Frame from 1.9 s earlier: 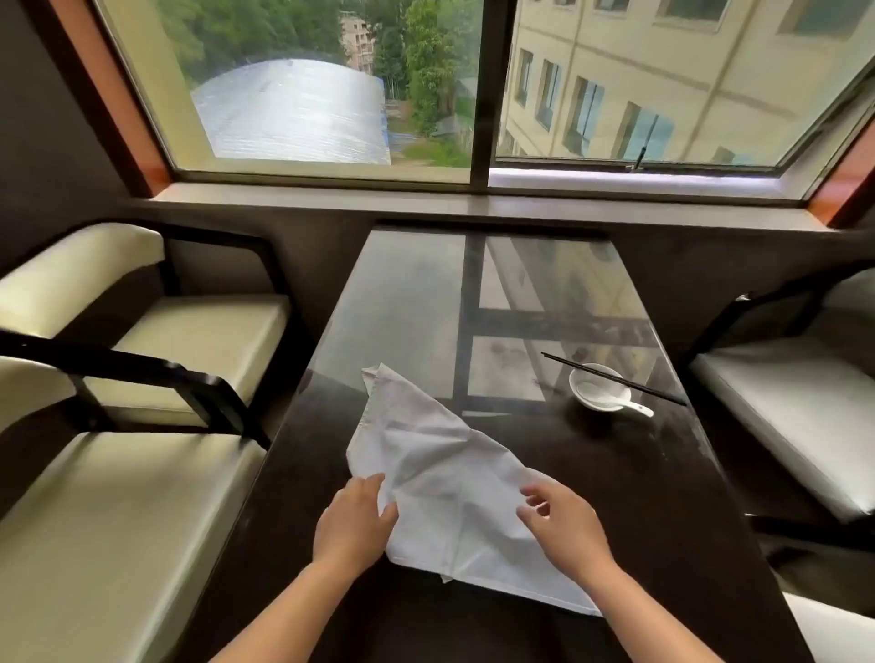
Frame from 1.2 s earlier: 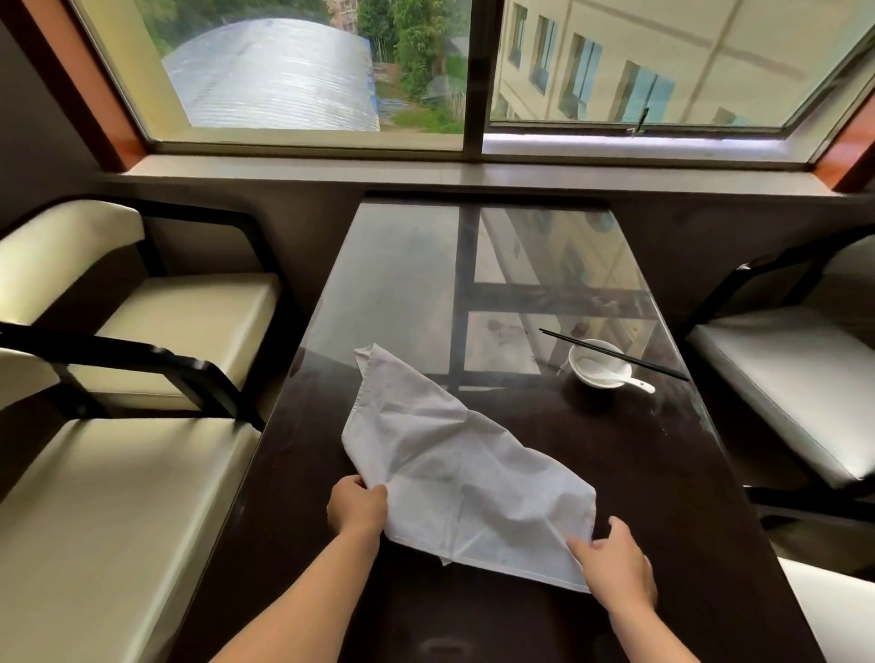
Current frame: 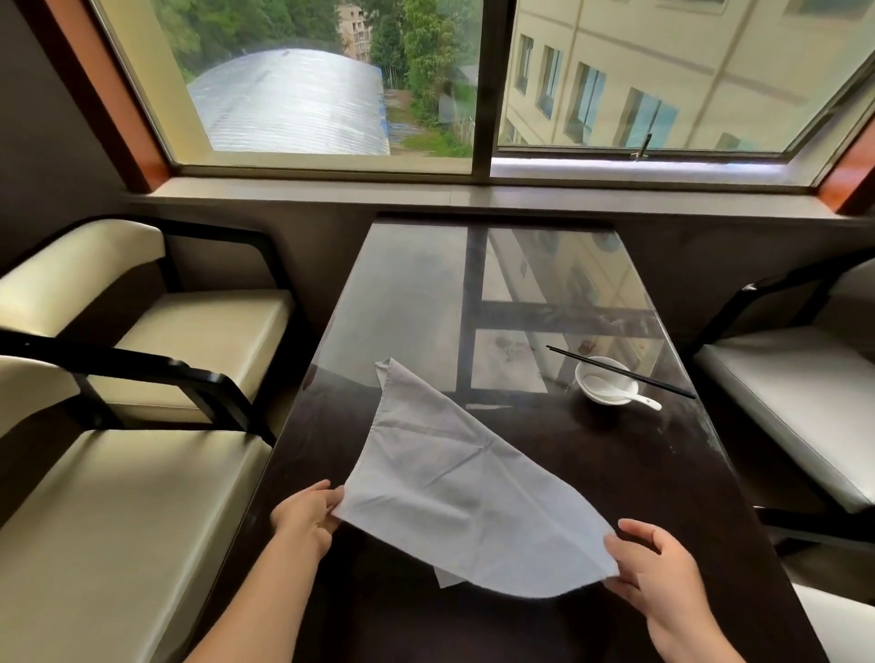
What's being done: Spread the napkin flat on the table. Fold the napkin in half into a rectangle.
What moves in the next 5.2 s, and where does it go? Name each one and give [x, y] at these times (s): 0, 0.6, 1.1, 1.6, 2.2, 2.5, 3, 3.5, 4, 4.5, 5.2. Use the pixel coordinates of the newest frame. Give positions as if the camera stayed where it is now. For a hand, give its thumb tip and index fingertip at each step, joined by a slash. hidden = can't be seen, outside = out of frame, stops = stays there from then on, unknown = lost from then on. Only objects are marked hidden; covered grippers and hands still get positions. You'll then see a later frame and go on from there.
white cloth napkin: [465, 492] [480, 365] [446, 443] [455, 496] [459, 506] [457, 494] [457, 484] [455, 486] [456, 496] [457, 503] [456, 504]
left hand: [347, 499]/[336, 487] [300, 329]/[288, 316] [289, 505]/[283, 483] [310, 594]/[309, 573] [334, 486]/[326, 468] [342, 422]/[344, 422] [366, 379]/[352, 367] [400, 421]/[397, 400] [404, 477]/[390, 439] [375, 563]/[347, 524] outside/[329, 626]
right hand: [604, 539]/[614, 526] [611, 265]/[612, 251] [598, 503]/[596, 490] [612, 590]/[602, 586] [569, 484]/[564, 478] [520, 434]/[517, 408] [515, 440]/[512, 416] [514, 440]/[514, 414] [522, 451]/[535, 419] [537, 528]/[549, 484] outside/[585, 601]

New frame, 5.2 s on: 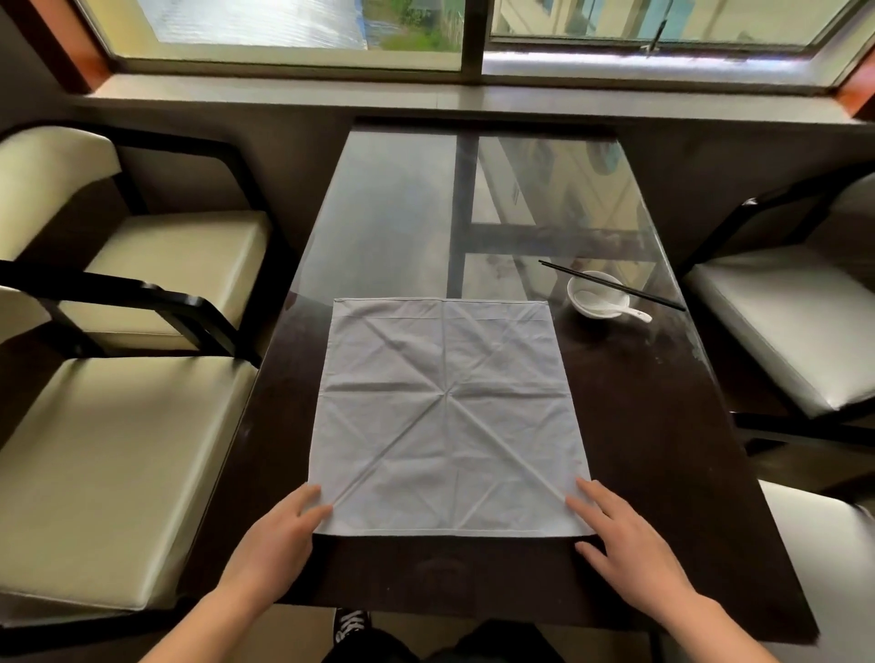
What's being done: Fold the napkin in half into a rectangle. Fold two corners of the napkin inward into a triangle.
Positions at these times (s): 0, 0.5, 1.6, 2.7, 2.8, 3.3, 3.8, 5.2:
white cloth napkin: [446, 414] [444, 412] [445, 381] [446, 362] [446, 363] [448, 363] [445, 361] [429, 449]
left hand: [300, 553]/[327, 522] [299, 513]/[308, 501] [314, 360]/[313, 355] [343, 305]/[343, 300] [341, 307]/[338, 301] [340, 350]/[328, 335] [325, 394]/[311, 387] [328, 489]/[334, 466]
right hand: [577, 548]/[566, 495] [601, 528]/[591, 517] [570, 362]/[567, 366] [552, 306]/[559, 322] [547, 307]/[556, 319] [559, 359]/[570, 347] [563, 389]/[573, 391] [563, 518]/[553, 517]

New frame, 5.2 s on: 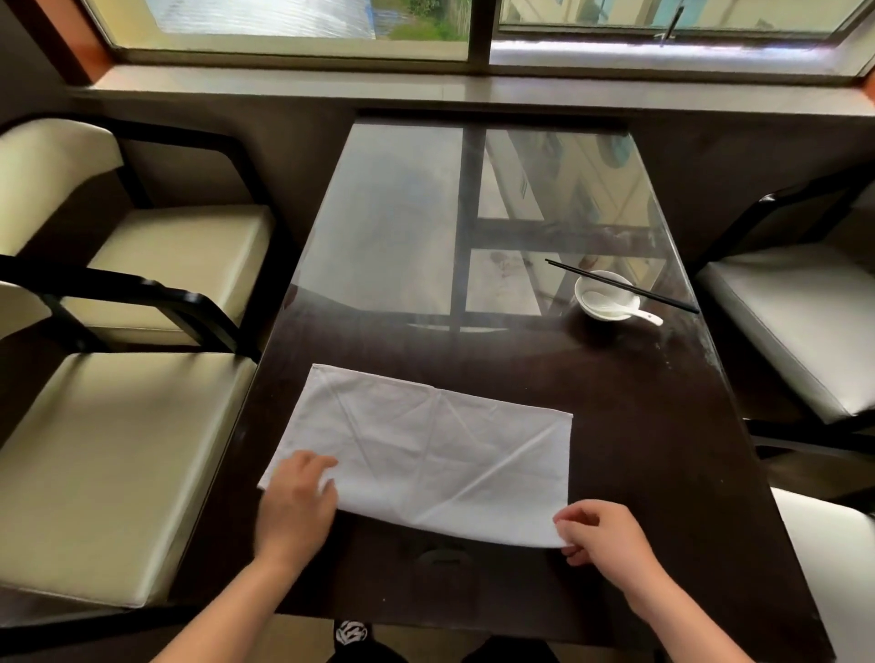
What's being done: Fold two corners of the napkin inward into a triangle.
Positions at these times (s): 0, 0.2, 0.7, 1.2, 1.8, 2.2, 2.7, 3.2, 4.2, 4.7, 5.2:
white cloth napkin: [428, 457] [429, 454] [430, 449] [402, 437] [404, 437] [397, 433] stops
left hand: [324, 495]/[330, 472] [428, 517]/[433, 474] [453, 533]/[443, 479] [439, 526]/[429, 480] [413, 518]/[417, 502] [420, 504]/[417, 480] [416, 535]/[425, 495] [435, 528]/[436, 507] [450, 531]/[440, 475] stops
right hand: [566, 531]/[556, 530] [577, 539]/[550, 518] [543, 488]/[543, 485] [515, 416]/[518, 417] [470, 394]/[475, 400] [448, 389]/[451, 394] [449, 395]/[452, 394] [443, 391]/[454, 403] [447, 400]/[453, 378] [554, 429]/[555, 408] [561, 418]/[559, 420]

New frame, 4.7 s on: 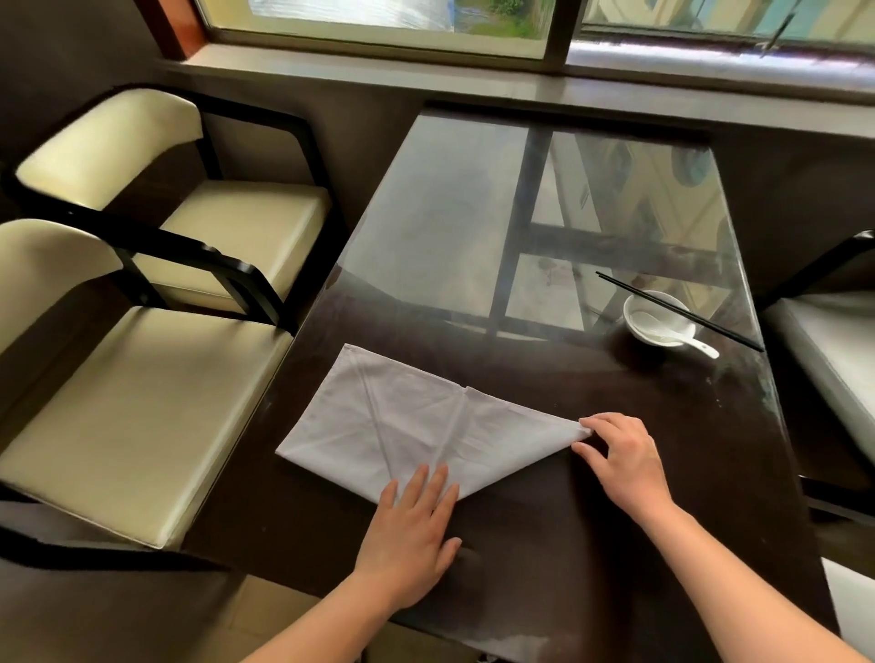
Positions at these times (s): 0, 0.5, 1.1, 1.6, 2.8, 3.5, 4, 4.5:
white cloth napkin: [417, 424] [418, 427] [417, 426] [419, 427] [423, 430] [432, 449] [460, 444] [463, 448]
left hand: [459, 537]/[455, 480] [458, 535]/[456, 476] [457, 554]/[449, 497] [464, 569]/[443, 502] [321, 430]/[303, 414] [353, 482]/[316, 458] [359, 448]/[351, 444] [364, 451]/[359, 448]
right hand: [579, 451]/[584, 429] [589, 440]/[587, 442] [573, 439]/[564, 416] [540, 491]/[550, 445] [578, 429]/[568, 441] [527, 375]/[545, 372] [541, 385]/[543, 384] [522, 493]/[520, 476]

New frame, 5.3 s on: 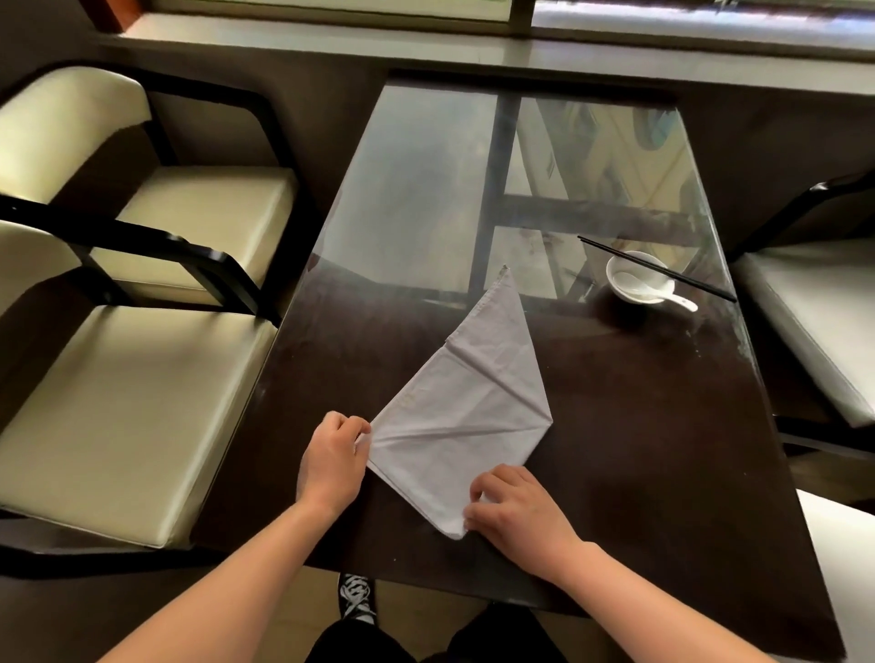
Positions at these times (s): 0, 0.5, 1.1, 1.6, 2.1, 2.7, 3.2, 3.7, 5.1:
white cloth napkin: [468, 413] [473, 402] [464, 381] [462, 384] [460, 383] [473, 370] [472, 376] [477, 379] [469, 380]
left hand: [364, 439]/[366, 432] [352, 487]/[377, 453] [375, 429]/[378, 417] [373, 423]/[378, 420] [368, 420]/[369, 414] [373, 422]/[374, 425] [375, 418]/[375, 424] [374, 423]/[375, 426] [364, 434]/[353, 430]
right hand: [468, 516]/[475, 521] [469, 457]/[469, 462] [466, 348]/[468, 361] [455, 355]/[453, 355] [459, 366]/[461, 358] [449, 401]/[449, 369] [453, 460]/[461, 420] [490, 482]/[506, 438] [525, 413]/[540, 391]

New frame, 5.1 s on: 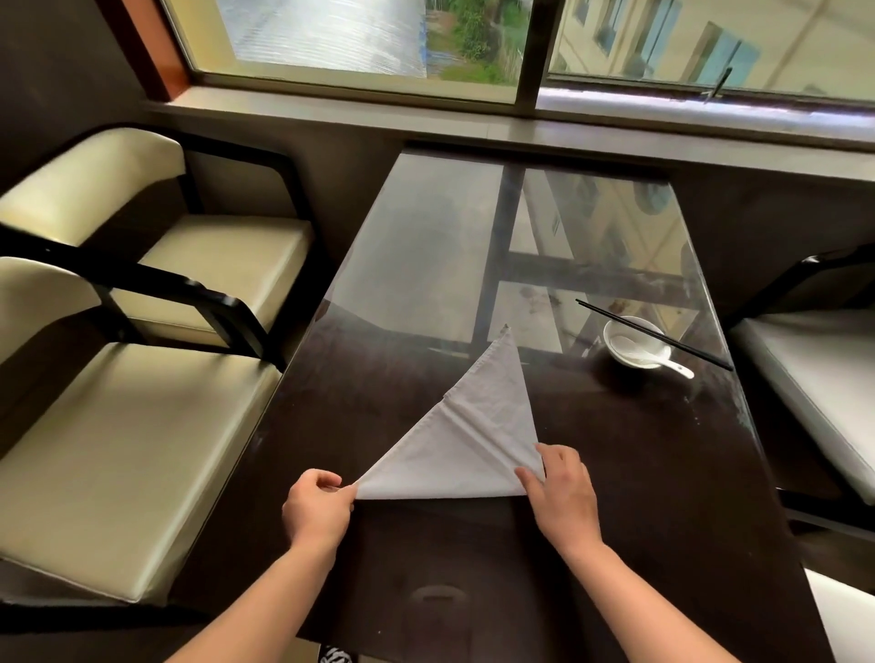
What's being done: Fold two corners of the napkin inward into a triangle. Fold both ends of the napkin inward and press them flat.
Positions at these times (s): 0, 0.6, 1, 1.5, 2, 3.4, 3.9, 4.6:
white cloth napkin: [465, 437] [437, 475] [435, 480] [439, 483] [461, 476] [474, 439] [468, 446] [447, 463]
left hand: [356, 489]/[346, 484] [306, 469]/[294, 461] [318, 473]/[316, 472] [357, 417]/[358, 436] [428, 494]/[418, 482] [475, 511]/[486, 496] [454, 515]/[466, 507] [514, 489]/[520, 466]
right hand: [520, 474]/[537, 452] [468, 547]/[491, 534] [496, 460]/[500, 461] [318, 413]/[340, 402] [397, 382]/[396, 381] [549, 394]/[542, 388] [563, 420]/[541, 402] [550, 452]/[552, 445]

